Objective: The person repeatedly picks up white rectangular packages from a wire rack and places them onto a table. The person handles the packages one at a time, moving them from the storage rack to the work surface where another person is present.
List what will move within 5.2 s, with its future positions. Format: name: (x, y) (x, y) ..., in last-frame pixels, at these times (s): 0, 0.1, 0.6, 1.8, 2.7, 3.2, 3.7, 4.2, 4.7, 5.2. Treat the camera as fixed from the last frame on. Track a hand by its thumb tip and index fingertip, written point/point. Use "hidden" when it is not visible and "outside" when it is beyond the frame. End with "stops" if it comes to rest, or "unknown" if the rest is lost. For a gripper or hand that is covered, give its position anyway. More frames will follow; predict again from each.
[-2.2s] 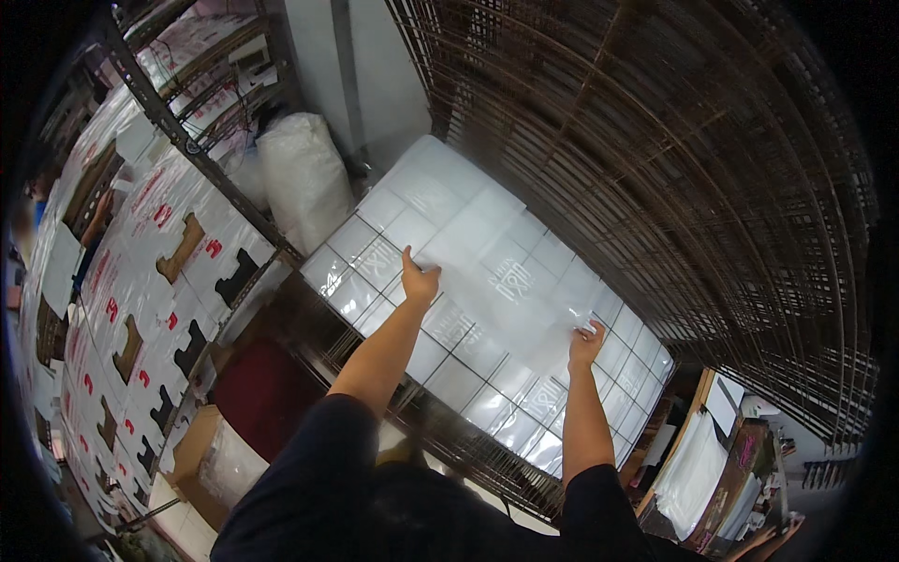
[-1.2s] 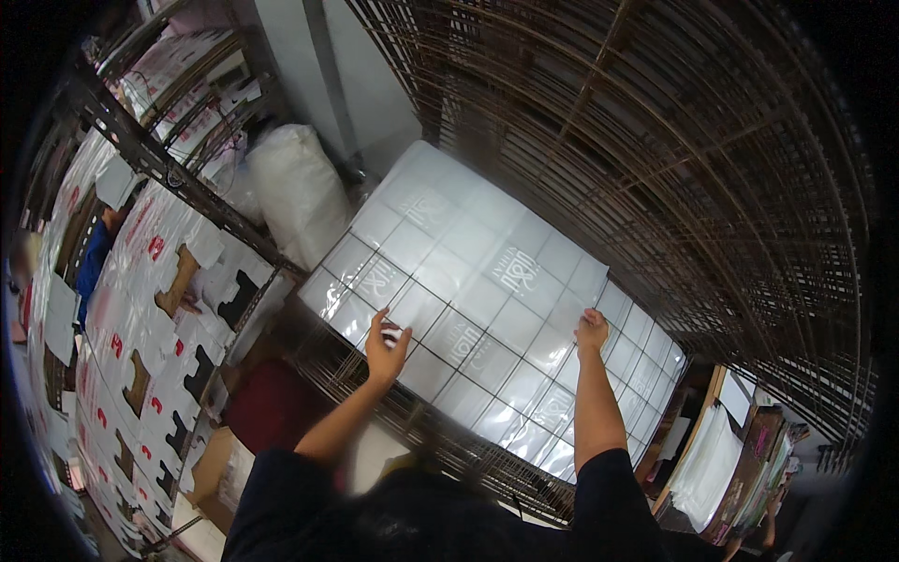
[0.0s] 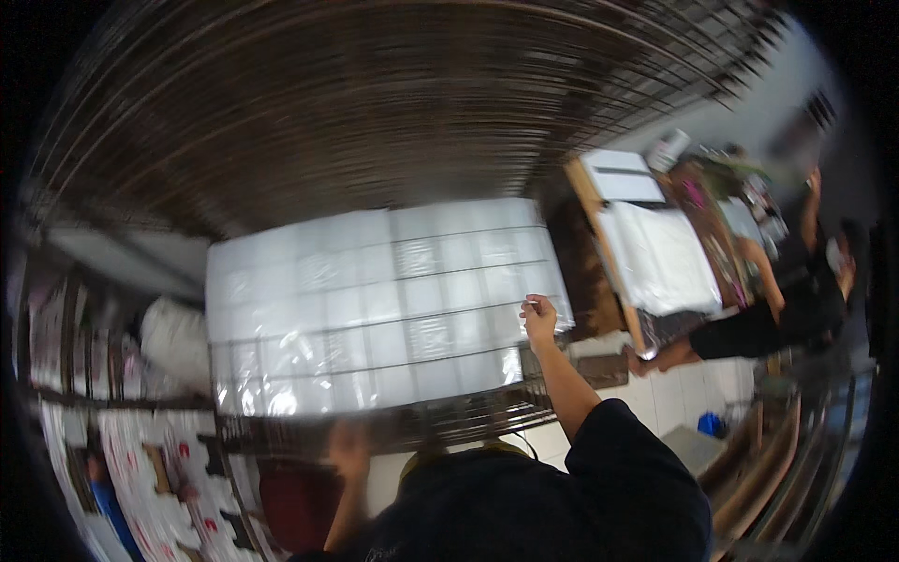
translucent plastic bag with white logo: hidden hidden (706, 256) (653, 301) (680, 300) (500, 306) (434, 256) (424, 264) stops
left hand: (357, 429)/(347, 422) (373, 434)/(365, 428) (380, 444)/(373, 438) (663, 317)/(659, 312) (515, 362)/(579, 372) (395, 331)/(396, 319) (349, 314)/(339, 297) (357, 393)/(338, 382) (369, 448)/(357, 443) (367, 454)/(357, 448)
right hand: (526, 305)/(527, 297) (582, 308)/(585, 303) (688, 321)/(673, 309) (765, 294)/(740, 269) (767, 269)/(760, 281) (605, 260)/(599, 243) (532, 265)/(528, 252) (504, 268)/(499, 254) (501, 265)/(498, 251) (519, 288)/(521, 277)

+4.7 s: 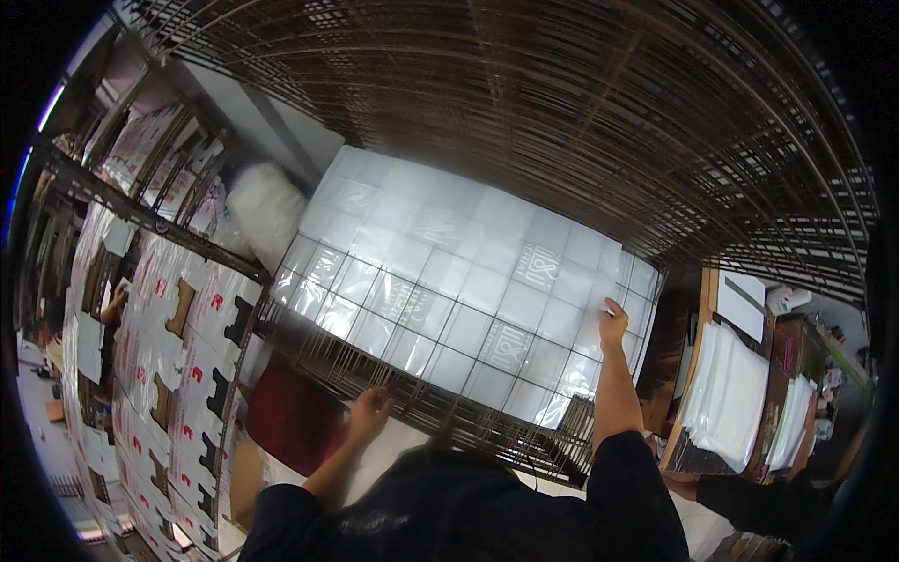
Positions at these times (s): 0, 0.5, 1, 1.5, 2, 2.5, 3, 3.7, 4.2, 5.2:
left hand: (391, 403)/(383, 392) (386, 406)/(381, 396) (381, 406)/(367, 391) (398, 433)/(383, 418) (384, 405)/(369, 384) (378, 412)/(361, 380) (373, 414)/(361, 379) (372, 413)/(359, 377) (370, 413)/(359, 377) (371, 395)/(347, 367)
right hand: (603, 313)/(608, 298) (606, 344)/(614, 335) (649, 453)/(668, 450) (637, 461)/(663, 455) (596, 476)/(619, 468) (577, 475)/(603, 467) (575, 474)/(603, 470) (578, 479)/(598, 472) (580, 477)/(599, 470) (608, 479)/(616, 471)

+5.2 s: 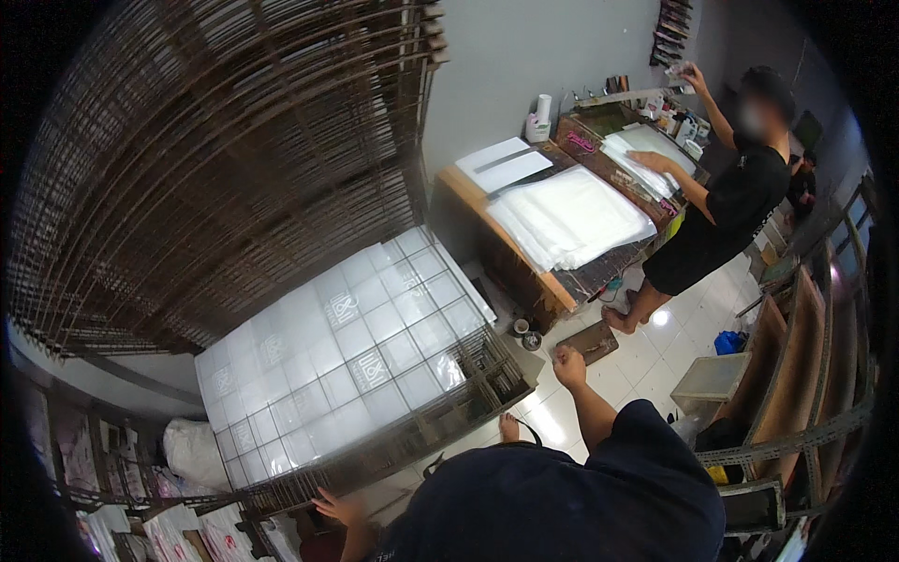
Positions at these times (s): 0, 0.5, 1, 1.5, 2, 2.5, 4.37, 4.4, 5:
translucent plastic bag with white logo: (649, 152) (649, 152) (649, 152) (559, 235) (506, 245) (456, 332) (238, 440) stops
left hand: (355, 491)/(320, 488) (373, 476)/(336, 475) (392, 507)/(365, 502) (412, 465)/(387, 463) (423, 340)/(484, 324) (400, 358)/(410, 352) (320, 561)/(319, 561) stops
right hand: (557, 361)/(557, 351) (597, 251)/(603, 243) (570, 237)/(566, 240) (584, 222)/(590, 223) (547, 183)/(547, 160) (455, 275)/(438, 225) (292, 417)/(286, 408) stops

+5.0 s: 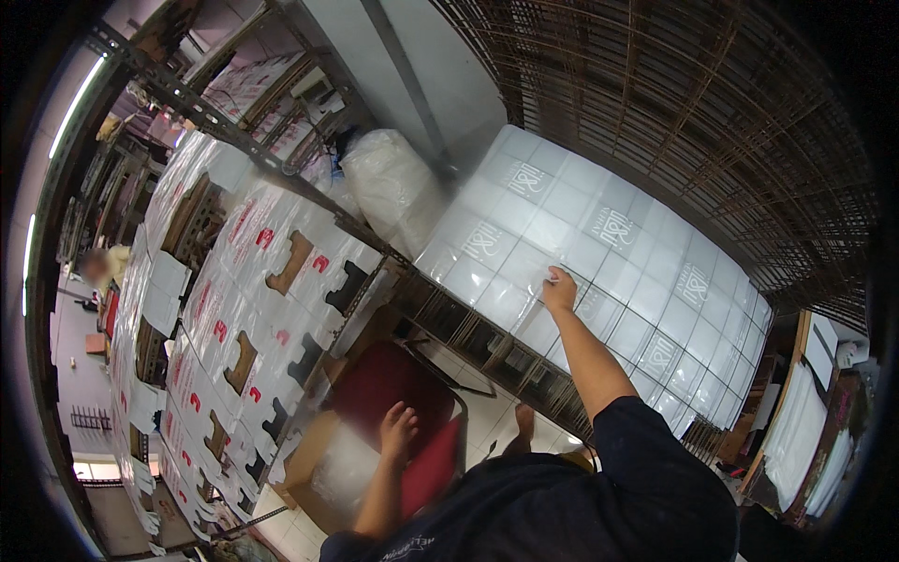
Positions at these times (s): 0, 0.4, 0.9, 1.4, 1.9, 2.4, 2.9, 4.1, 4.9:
translucent plastic bag with white logo: hidden hidden hidden hidden hidden hidden hidden (797, 507) (736, 467)
left hand: (408, 411)/(402, 404) (419, 415)/(414, 405) (465, 414)/(459, 400) (513, 440)/(510, 429) (521, 441)/(515, 431) (517, 444)/(509, 434) (515, 446)/(505, 437) (740, 436)/(729, 464) (636, 358)/(637, 360)
right hand: (547, 281)/(550, 268) (569, 304)/(573, 294) (694, 404)/(700, 397) (712, 481)/(717, 478) (713, 492)/(718, 488) (715, 495)/(716, 494) (777, 476)/(777, 471) unknown

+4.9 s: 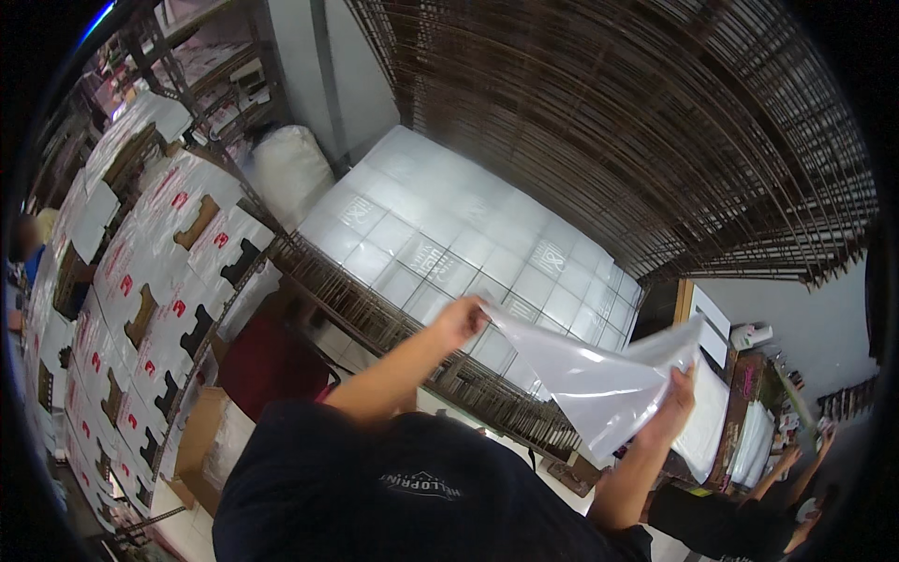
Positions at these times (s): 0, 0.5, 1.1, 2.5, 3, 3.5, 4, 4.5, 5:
translucent plastic bag with white logo: (597, 382) (443, 247) (431, 263) stops
translucent plastic bag with white logo: hidden hidden hidden hidden hidden (704, 403) (708, 409) (713, 410) (670, 494)
left hand: (483, 302)/(485, 304) (357, 244)/(354, 238) (361, 279)/(345, 270) (353, 278)/(333, 267) (342, 275)/(322, 265) (336, 335)/(323, 329) (398, 373)/(382, 361) (570, 374)/(550, 360) (628, 428)/(627, 426)
right hand: (677, 372)/(680, 344) (554, 297)/(559, 281) (503, 312)/(510, 306) (494, 310)/(501, 306) (496, 310)/(504, 308) (638, 432)/(646, 437) (668, 405)/(675, 398) (680, 431)/(688, 425) (681, 541)/(693, 531)

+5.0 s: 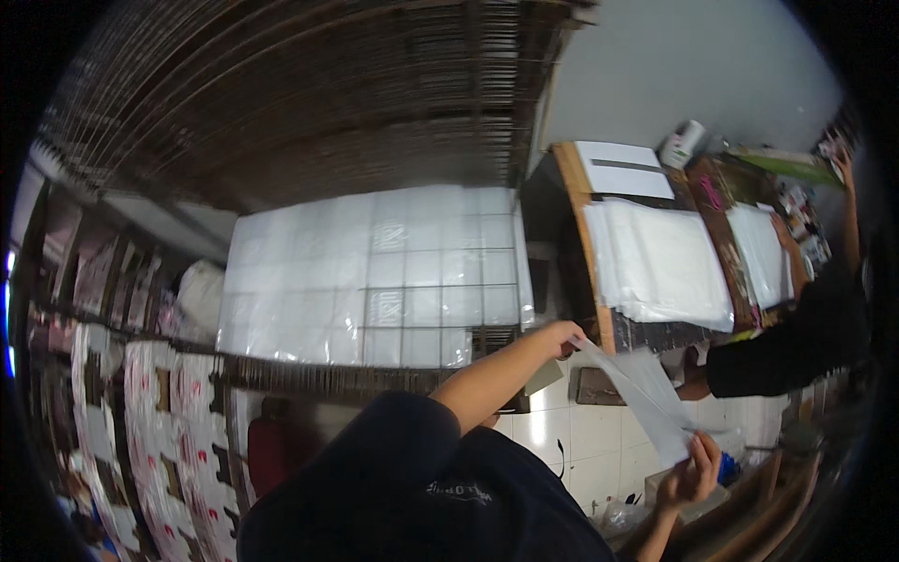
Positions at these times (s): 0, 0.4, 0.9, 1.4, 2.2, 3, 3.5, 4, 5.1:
translucent plastic bag with white logo: (646, 398) (537, 307) (343, 281) (392, 311) (389, 308) stops
translucent plastic bag with white logo: hidden hidden hidden hidden hidden hidden (714, 240) (714, 240) (691, 269)
left hand: (582, 334)/(579, 333) (426, 249)/(430, 243) (277, 297)/(274, 274) (341, 356)/(335, 346) (332, 355)/(327, 345) (327, 357)/(322, 348) (306, 374)/(298, 362) (309, 405)/(299, 399) (410, 377)/(401, 365)
right hand: (688, 457)/(697, 439) (678, 306)/(676, 289) (510, 284)/(510, 258) (492, 340)/(491, 331) (487, 332)/(486, 324) (481, 339)/(478, 330) (492, 344)/(499, 335) (675, 343)/(662, 340) (679, 317)/(677, 319)

